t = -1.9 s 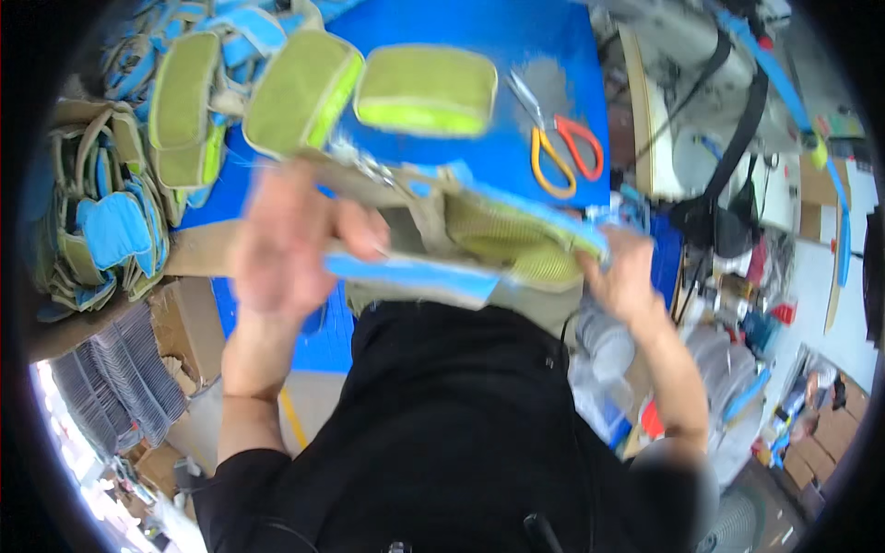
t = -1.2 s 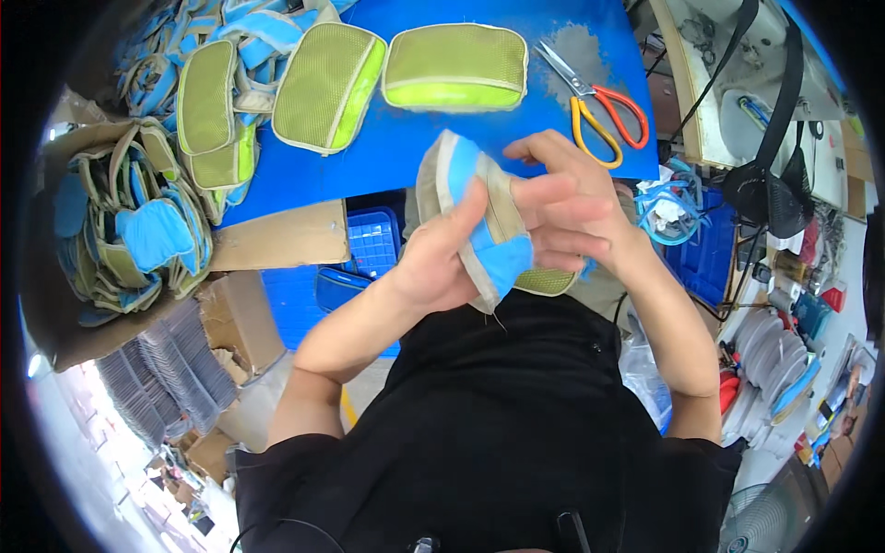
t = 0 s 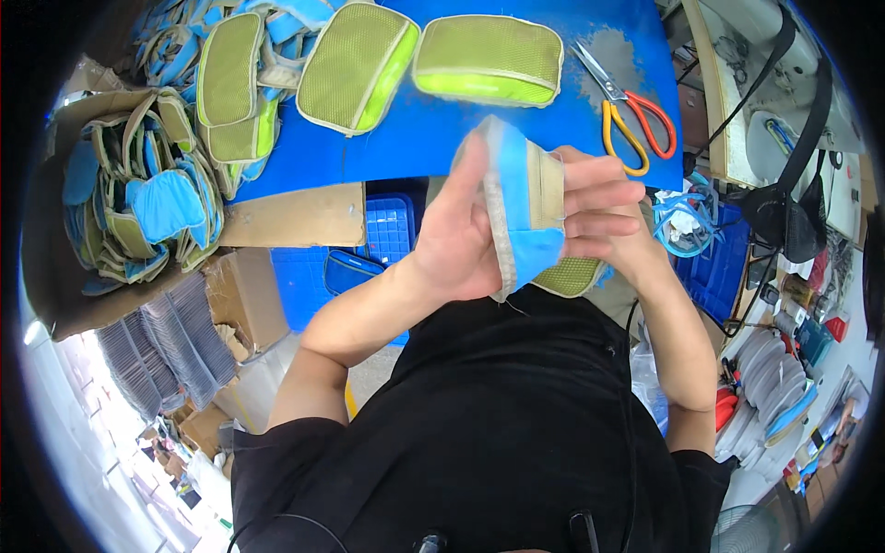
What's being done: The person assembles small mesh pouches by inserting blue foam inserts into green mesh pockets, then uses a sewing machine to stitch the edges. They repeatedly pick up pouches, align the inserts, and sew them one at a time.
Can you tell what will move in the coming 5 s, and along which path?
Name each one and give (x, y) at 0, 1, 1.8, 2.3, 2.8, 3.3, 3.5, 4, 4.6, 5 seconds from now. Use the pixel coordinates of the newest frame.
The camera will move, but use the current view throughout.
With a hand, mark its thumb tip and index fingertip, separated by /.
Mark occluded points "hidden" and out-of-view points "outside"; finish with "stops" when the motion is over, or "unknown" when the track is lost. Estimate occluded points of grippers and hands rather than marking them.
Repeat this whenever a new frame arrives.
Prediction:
blue and beige zippered fabric loop: (523, 207) (521, 224) (502, 191) (500, 240) (473, 241) (472, 196) (502, 183) (503, 274) (477, 212) (524, 225)
green mesh pouch panel with blue back: (570, 274) hidden (576, 170) (576, 170) (522, 225) (552, 199) (557, 228) (562, 277) (563, 217) (565, 198)
left hand: (461, 126)/(619, 168) (552, 188)/(575, 259) (515, 195)/(549, 154) (506, 269)/(519, 252) (433, 162)/(437, 142) (491, 183)/(511, 188) (513, 202)/(509, 254) (457, 291)/(447, 326) (467, 172)/(520, 200) (589, 273)/(583, 293)
right hand: (560, 183)/(543, 180) (573, 214)/(573, 198) (537, 246)/(548, 209) (521, 269)/(527, 284) (498, 346)/(518, 340) (532, 243)/(549, 194) (534, 207)/(544, 197) (579, 288)/(588, 277) (601, 269)/(597, 231) (592, 251)/(582, 178)

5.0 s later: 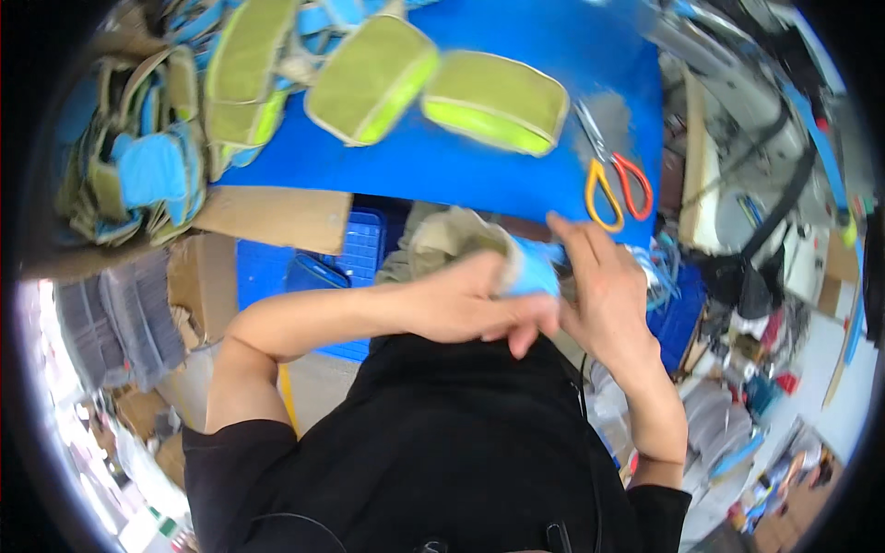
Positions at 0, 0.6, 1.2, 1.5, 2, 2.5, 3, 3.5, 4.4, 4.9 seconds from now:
blue and beige zippered fabric loop: (501, 260) (292, 215) (342, 254) (260, 235) (182, 323) (261, 212) (264, 231) (379, 247) (510, 101) (525, 90)
green mesh pouch panel with blue back: (538, 240) (544, 214) (332, 174) (298, 217) (211, 291) (298, 162) (402, 135) (374, 120) (370, 107) (365, 189)
thin blue fabric strip: hidden (466, 169) (584, 224) (442, 240) hidden hidden hidden hidden hidden hidden
left hand: (556, 312)/(544, 330) (334, 210)/(345, 195) (294, 204)/(308, 187) (255, 223)/(271, 202) (195, 307)/(187, 299) (302, 207)/(302, 184) (218, 244)/(251, 209) (299, 208)/(331, 182) (334, 114)/(325, 119) (322, 173)/(306, 146)
right hand: (554, 293)/(559, 225) (612, 261)/(597, 241) (704, 183)/(673, 204) (473, 318)/(465, 325) (471, 68)/(451, 63) (301, 489)/(282, 491) (447, 95)/(448, 79) (400, 261)/(403, 251) (525, 63)/(557, 29) (389, 189)/(401, 173)

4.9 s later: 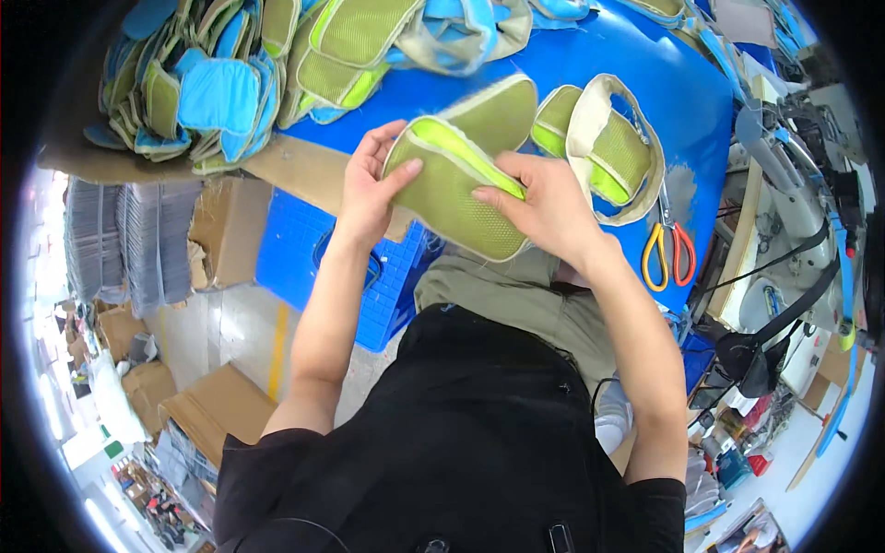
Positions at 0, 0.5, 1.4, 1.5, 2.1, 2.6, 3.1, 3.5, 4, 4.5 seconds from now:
green mesh pouch panel with blue back: (459, 189) (494, 195) (595, 185) (592, 184) (557, 236) (572, 239) (572, 241) (607, 242) (595, 234) (560, 221)
green mesh pouch panel with blue back: (495, 113) (518, 89) (558, 115) (560, 111) (604, 193) (626, 204) (622, 204) (613, 188) (594, 179) (602, 168)
left hand: (419, 160)/(406, 126) (457, 159)/(470, 115) (541, 202)/(536, 148) (545, 207)/(541, 147) (482, 194)/(489, 160) (486, 196)/(490, 161) (505, 211)/(510, 178) (550, 220)/(565, 188) (527, 211)/(540, 182) (459, 189)/(478, 150)
right hand: (487, 197)/(500, 186) (519, 220)/(519, 198) (638, 204)/(631, 172) (644, 213)/(639, 176) (632, 251)/(663, 195) (649, 250)/(661, 208) (660, 242)/(658, 222) (698, 240)/(684, 218) (685, 234)/(690, 214) (648, 243)/(666, 222)

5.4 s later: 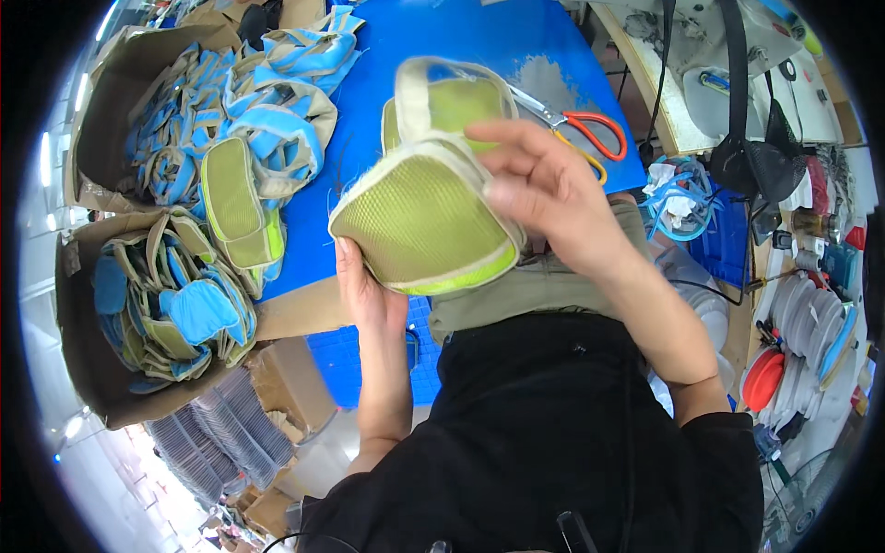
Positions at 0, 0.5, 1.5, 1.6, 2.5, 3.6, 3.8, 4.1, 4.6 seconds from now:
green mesh pouch panel with blue back: (426, 224) (440, 201) (478, 184) (480, 190) (474, 239) (501, 229) (472, 235) (471, 279) (484, 273)
green mesh pouch panel with blue back: (429, 149) (381, 163) (306, 190) stops
scissors with red and yellow handles: (570, 130) (570, 130) (570, 130) (570, 130) (570, 130) (570, 130) (570, 130) (557, 135) (573, 258)
left hand: (342, 241)/(351, 209) (357, 223)/(374, 202) (281, 225)/(265, 225) (301, 224)/(275, 225) (426, 219)/(432, 199) (445, 237)/(443, 207) (432, 230)/(435, 206) (463, 256)/(470, 236) (489, 253)/(493, 249)
right hand: (485, 201)/(473, 134) (491, 142)/(482, 135) (533, 125)/(502, 119) (547, 133)/(512, 125) (519, 200)/(516, 196) (570, 231)/(565, 205) (564, 243)/(560, 225) (588, 162)/(585, 127) (583, 294)/(572, 228)

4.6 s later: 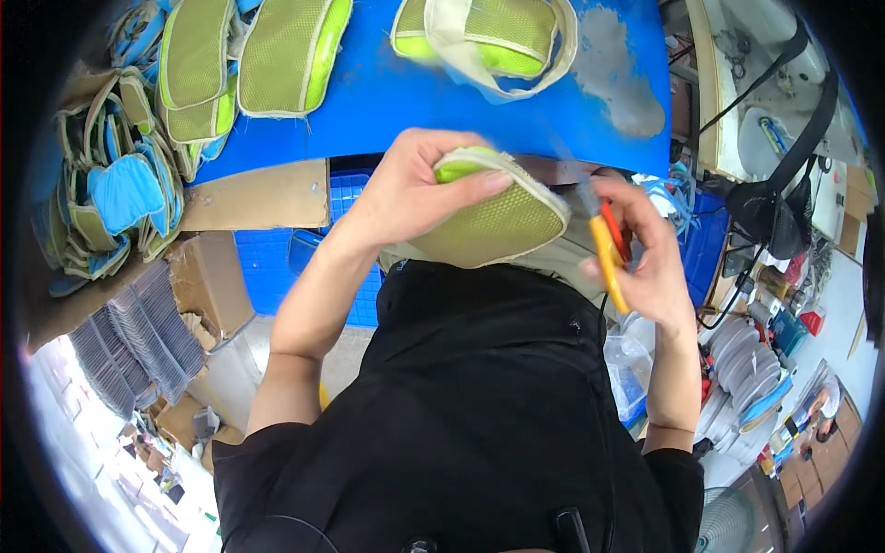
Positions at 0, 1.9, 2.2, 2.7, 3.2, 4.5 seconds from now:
blue and beige zippered fabric loop: (501, 39) (500, 17) (511, 21) outside (374, 27) (449, 125)
green mesh pouch panel with blue back: (487, 207) (577, 177) (591, 182) (647, 146) outside (560, 53)
scissors with red and yellow handles: (600, 228) (629, 92) stops
left hand: (503, 185)/(505, 182) (428, 19)/(413, 4) (457, 9)/outside outside outside (366, 111)/(396, 66)
right hand: (582, 267)/(595, 192) (617, 204)/(643, 170) (630, 210)/(633, 192) (680, 185)/(675, 175) (543, 66)/outside (604, 95)/(602, 83)

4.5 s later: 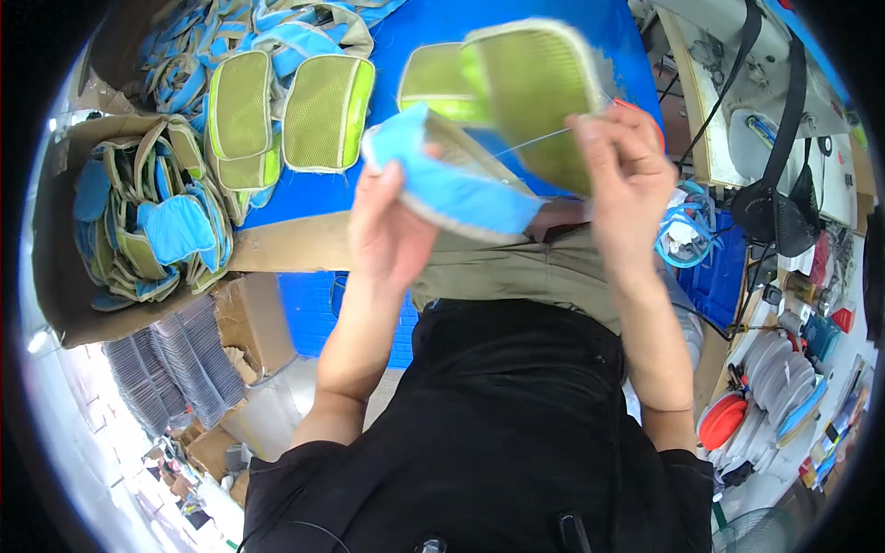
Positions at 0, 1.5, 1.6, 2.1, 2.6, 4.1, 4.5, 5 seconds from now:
blue and beige zippered fabric loop: (449, 177) (393, 190) (395, 189) (391, 178) (419, 175) (520, 219) (552, 296) (551, 284)
green mesh pouch panel with blue back: (539, 104) (547, 57) (547, 57) (547, 57) (547, 57) (547, 57) (552, 23) (544, 8)
left hand: (389, 170)/(411, 132) (283, 131)/(296, 97) (292, 126)/(299, 96) (298, 126)/(290, 99) (299, 142)/(368, 99) (420, 104)/(419, 96) (507, 53)/(523, 33) (508, 25)/(519, 16)
right hand: (579, 133)/(579, 123) (530, 280)/(536, 268) (539, 274)/(544, 262) (540, 262)/(547, 257) (513, 238)/(518, 229) (545, 269)/(549, 260) (566, 361)/(559, 349) (581, 335)/(582, 326)

